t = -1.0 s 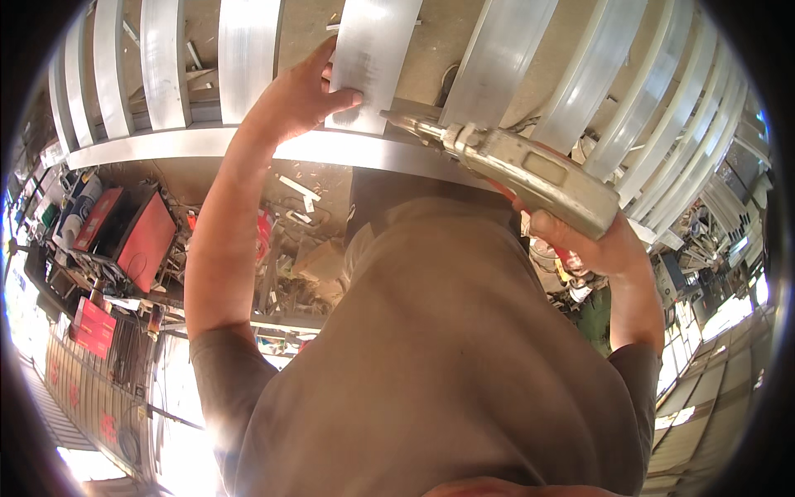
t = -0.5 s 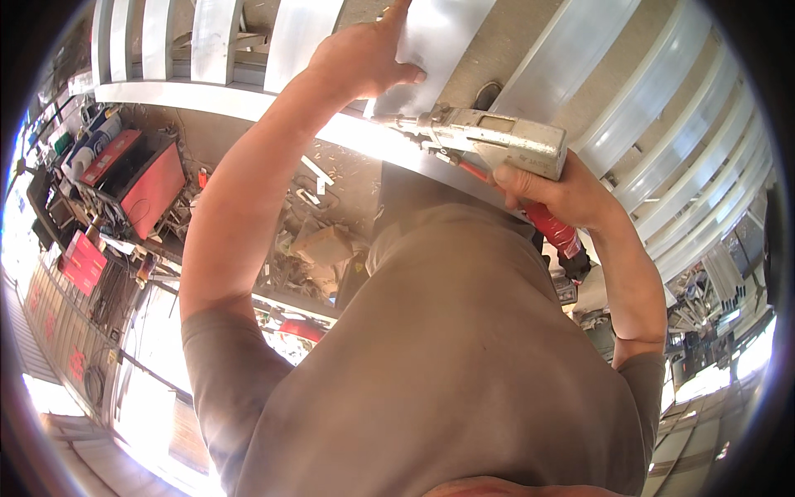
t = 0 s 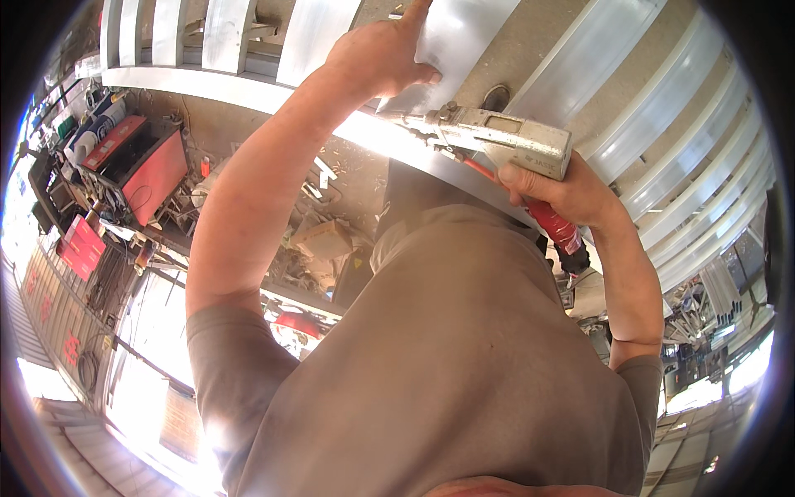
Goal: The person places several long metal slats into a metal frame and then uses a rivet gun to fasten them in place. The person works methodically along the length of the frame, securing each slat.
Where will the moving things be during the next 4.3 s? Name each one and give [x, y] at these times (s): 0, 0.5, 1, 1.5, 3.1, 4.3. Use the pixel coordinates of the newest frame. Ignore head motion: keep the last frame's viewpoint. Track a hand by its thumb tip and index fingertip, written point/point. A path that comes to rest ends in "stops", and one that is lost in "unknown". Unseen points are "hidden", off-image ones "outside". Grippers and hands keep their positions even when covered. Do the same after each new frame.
silver handheld welding gun with red handle: [509, 142] [510, 134] [512, 135] [516, 137] [532, 148] [544, 154]
left hand: [435, 78]/outside [437, 73]/[416, 8] [439, 72]/[417, 25] [435, 72]/[410, 46] [439, 71]/[414, 35] [441, 71]/[415, 32]
right hand: [501, 173]/[493, 157] [505, 163]/[498, 151] [504, 165]/[494, 150] [511, 169]/[501, 153] [528, 183]/[518, 162] [541, 191]/[530, 159]

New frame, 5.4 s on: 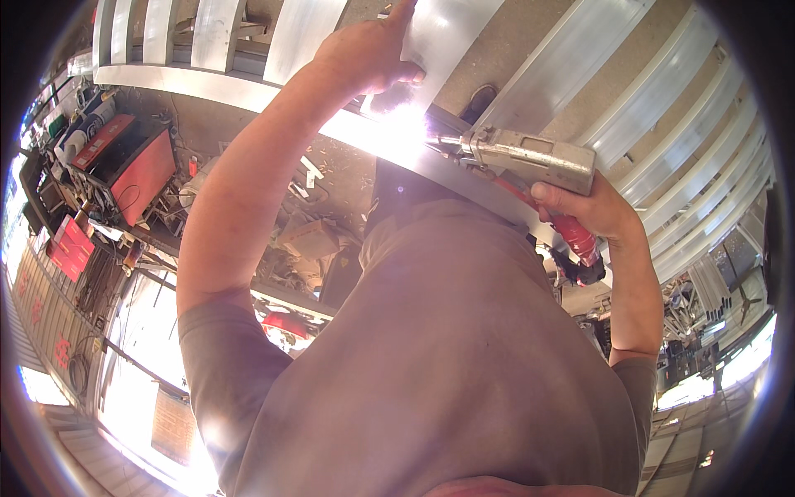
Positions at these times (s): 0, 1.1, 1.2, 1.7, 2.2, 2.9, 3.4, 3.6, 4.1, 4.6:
silver handheld welding gun with red handle: [535, 158] [538, 169] [538, 170] [543, 180] [541, 177] [587, 186] [572, 217] [512, 193] [430, 161] [478, 144]
left hand: [425, 69]/[399, 27] [295, 159]/[298, 174] [342, 183]/[338, 194] [371, 192]/[366, 195] [387, 207]/[381, 200] [392, 205]/[386, 196] [287, 95]/[275, 80] [316, 18]/outside [315, 44]/[317, 14] [311, 45]/[314, 17]
right hand: [531, 191]/[523, 165] [534, 203]/[518, 172] [533, 204]/[520, 173] [539, 213]/[528, 184] [533, 211]/[521, 176] [577, 217]/[566, 192] [558, 257]/[552, 228] [492, 235]/[496, 195] [389, 203]/[445, 135] [442, 180]/[474, 119]

